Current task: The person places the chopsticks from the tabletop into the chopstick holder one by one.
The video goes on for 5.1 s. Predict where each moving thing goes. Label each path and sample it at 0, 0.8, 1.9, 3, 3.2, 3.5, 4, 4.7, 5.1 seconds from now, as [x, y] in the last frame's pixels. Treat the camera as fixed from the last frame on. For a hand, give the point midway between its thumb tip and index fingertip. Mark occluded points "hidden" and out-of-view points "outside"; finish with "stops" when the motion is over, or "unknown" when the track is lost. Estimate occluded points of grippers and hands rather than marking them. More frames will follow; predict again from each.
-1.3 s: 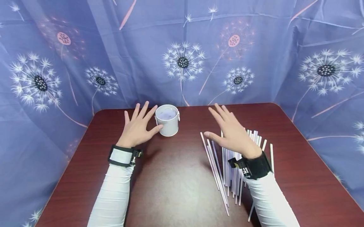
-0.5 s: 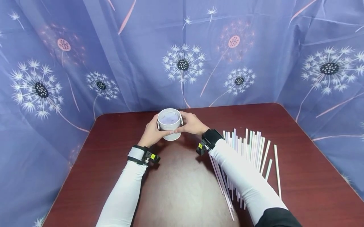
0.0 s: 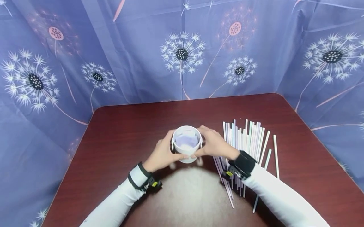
small white bucket holder: [187, 144] [190, 154] stops
pale green chopstick: [276, 161] [276, 161] [278, 153] [199, 131] [197, 137] [198, 140] [209, 142] stops
light blue chopstick: [264, 172] [264, 172] [264, 172] [264, 172] [264, 172] [264, 172] [264, 172] [264, 172] [261, 178]
left hand: [186, 144] [190, 155] stops
right hand: [193, 146] [231, 131] [274, 136] [209, 119] [207, 120] [210, 118] [260, 101] [272, 149] [271, 158]

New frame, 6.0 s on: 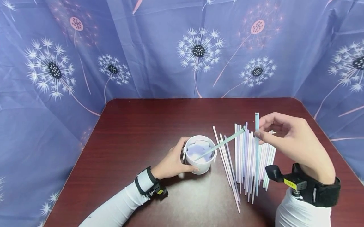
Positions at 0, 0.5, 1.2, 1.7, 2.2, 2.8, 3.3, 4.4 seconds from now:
light blue chopstick: [257, 153] [237, 130] [217, 139] stops
pale green chopstick: [273, 164] [273, 164] [273, 164] [273, 164] [273, 164] [273, 163] [281, 157] [267, 131]
right hand: [261, 131] [253, 119] [224, 119] [247, 112] [296, 115] [280, 146] [284, 148] [293, 121]

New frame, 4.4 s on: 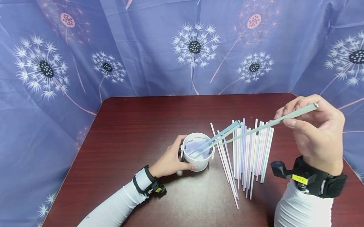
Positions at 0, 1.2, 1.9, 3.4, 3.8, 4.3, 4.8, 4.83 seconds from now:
pale green chopstick: [264, 127] [219, 140] [219, 140] [219, 140] [219, 140] hidden hidden hidden
pale green chopstick: [267, 155] [267, 155] [267, 155] [285, 141] [279, 130] [228, 129] [211, 138] [212, 138]
right hand: [290, 116] [242, 111] [284, 123] [287, 118] [295, 120] [243, 122] [224, 122] [225, 121]

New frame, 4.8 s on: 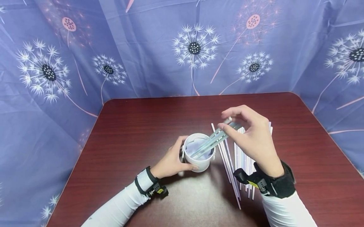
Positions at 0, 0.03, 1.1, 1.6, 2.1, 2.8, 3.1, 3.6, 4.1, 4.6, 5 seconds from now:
pale green chopstick: [267, 155] [267, 155] [267, 155] [267, 155] [269, 157] [279, 143] [282, 130] [230, 126] [206, 135] [216, 137] [216, 137]
right hand: [224, 122] [225, 121] [289, 112] [274, 139] [273, 139] [278, 122] [292, 113] [246, 120] [219, 124] [237, 109] [278, 97]

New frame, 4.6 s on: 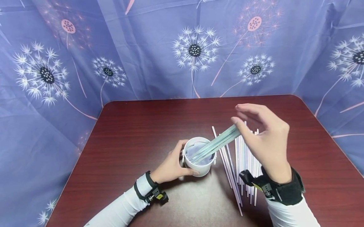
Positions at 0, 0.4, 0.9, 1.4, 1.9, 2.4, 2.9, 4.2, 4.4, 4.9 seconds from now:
lavender chopstick: [268, 153] [268, 153] [268, 153] [270, 153] [271, 154] [270, 137] [240, 132] [221, 147] stops
right hand: [238, 114] [281, 101] [278, 135] [273, 142] [270, 139] [280, 118] [251, 127] [279, 103] [280, 116] [271, 139]

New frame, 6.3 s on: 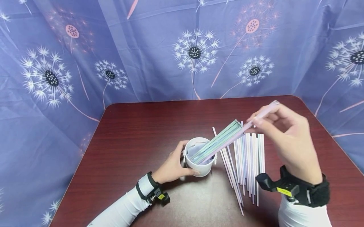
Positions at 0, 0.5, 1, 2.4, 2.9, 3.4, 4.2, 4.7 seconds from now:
pale pink chopstick: [240, 132] [209, 136] [213, 138] [213, 138] [213, 138] [213, 138] [213, 138] hidden
pale pink chopstick: [263, 158] hidden hidden hidden [272, 147] [262, 137] [223, 132] [204, 137]
right hand: [258, 118] [218, 130] [234, 115] unknown

